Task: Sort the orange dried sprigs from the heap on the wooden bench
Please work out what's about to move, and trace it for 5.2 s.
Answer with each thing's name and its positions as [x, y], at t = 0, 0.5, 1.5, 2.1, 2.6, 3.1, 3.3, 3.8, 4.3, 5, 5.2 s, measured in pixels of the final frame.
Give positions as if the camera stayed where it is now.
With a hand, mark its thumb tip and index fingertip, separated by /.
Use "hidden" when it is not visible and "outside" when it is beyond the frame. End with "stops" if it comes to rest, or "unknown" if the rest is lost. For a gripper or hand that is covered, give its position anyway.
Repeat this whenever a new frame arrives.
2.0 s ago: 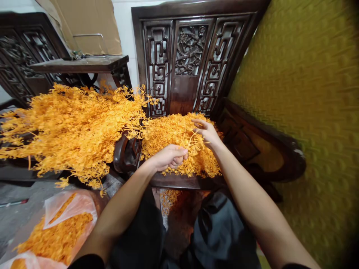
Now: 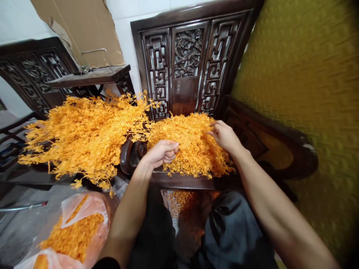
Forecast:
orange dried sprig: [184, 138] [187, 137] [184, 136] [182, 135] [179, 136] [182, 136] [184, 134] [201, 134] [190, 142] [189, 154] [200, 164]
left hand: [182, 146]/[176, 153] [186, 139]/[182, 146] [181, 138]/[180, 145] [178, 137]/[175, 144] [172, 133]/[171, 140] [178, 135]/[176, 145] [178, 136]/[175, 145] [191, 148]/[185, 160] [186, 135]/[187, 144] [194, 155]/[184, 161] [196, 174]/[183, 172]

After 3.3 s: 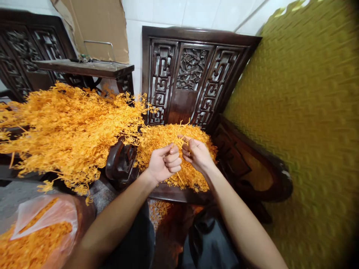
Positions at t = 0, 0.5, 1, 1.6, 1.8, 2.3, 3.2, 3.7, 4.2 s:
orange dried sprig: [180, 144] [197, 147] [185, 153] [182, 166] [192, 177] [194, 180] [188, 179] [182, 189] hidden
left hand: [174, 145]/[170, 154] [187, 161]/[179, 171] [182, 145]/[182, 154] [188, 168]/[176, 172] [187, 187]/[173, 184] [184, 186]/[172, 190] [181, 186]/[173, 189] [173, 193]/[165, 194] [168, 190]/[163, 190]
right hand: [187, 141]/[182, 143] [206, 137]/[208, 138] [195, 154]/[196, 162] [217, 153]/[208, 144] [189, 169]/[188, 167] [200, 147]/[202, 150] [183, 171]/[182, 178] [206, 149]/[203, 147] [186, 172]/[179, 163]

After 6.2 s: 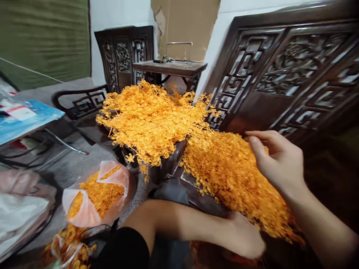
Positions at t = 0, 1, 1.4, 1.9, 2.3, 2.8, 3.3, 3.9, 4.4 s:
orange dried sprig: hidden [199, 109] [195, 94] [186, 115] [187, 103] [189, 88] [176, 104] [193, 94] [230, 121]
left hand: [254, 255]/[248, 257] [169, 150]/[168, 135] [164, 145]/[161, 132] [154, 95]/[160, 103] [137, 93]/[132, 89] [185, 131]/[182, 113] [188, 155]/[183, 137] [155, 172]/[154, 145] [166, 128]/[155, 117]
right hand: [251, 139]/[246, 133] [196, 98]/[200, 103] [188, 86]/[190, 81] [157, 124]/[159, 91] unknown

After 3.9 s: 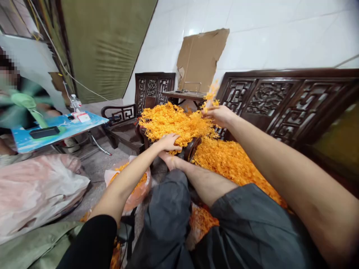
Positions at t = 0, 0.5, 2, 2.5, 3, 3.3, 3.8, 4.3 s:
orange dried sprig: [206, 106] [224, 117] [268, 150] [301, 162] [296, 155] [277, 151] [284, 157] [249, 166]
left hand: [182, 150]/[180, 136] [189, 125]/[181, 121] [194, 130]/[193, 130] unknown
right hand: [201, 114]/[204, 113] [207, 125]/[207, 116] [173, 161]/[164, 163] [199, 192]/[193, 187] [285, 135]/[267, 138] [261, 145]/[259, 150] [277, 150]/[268, 154] unknown

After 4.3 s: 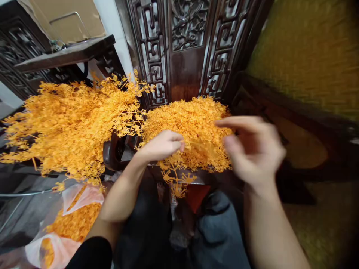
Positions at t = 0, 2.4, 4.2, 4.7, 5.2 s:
orange dried sprig: [182, 161] [184, 147] [201, 160] [171, 126] [166, 119]
left hand: [178, 147]/[180, 153] [171, 127]/[185, 130] [188, 158]/[194, 137] [171, 126]/[168, 136] unknown

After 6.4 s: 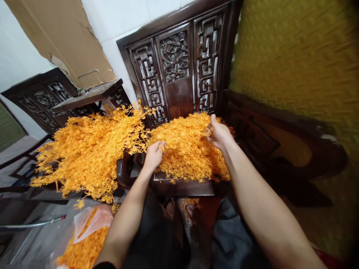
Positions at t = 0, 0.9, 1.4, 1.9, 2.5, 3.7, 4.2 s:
orange dried sprig: hidden [142, 166] [93, 258] [121, 216] [82, 267] outside hidden
left hand: [165, 142]/[164, 151] [163, 173]/[152, 160] outside/[106, 233] unknown
right hand: [216, 111]/[216, 127] [141, 150]/[152, 158] [158, 147]/[167, 160] [137, 197]/[147, 199] outside/[114, 242] unknown

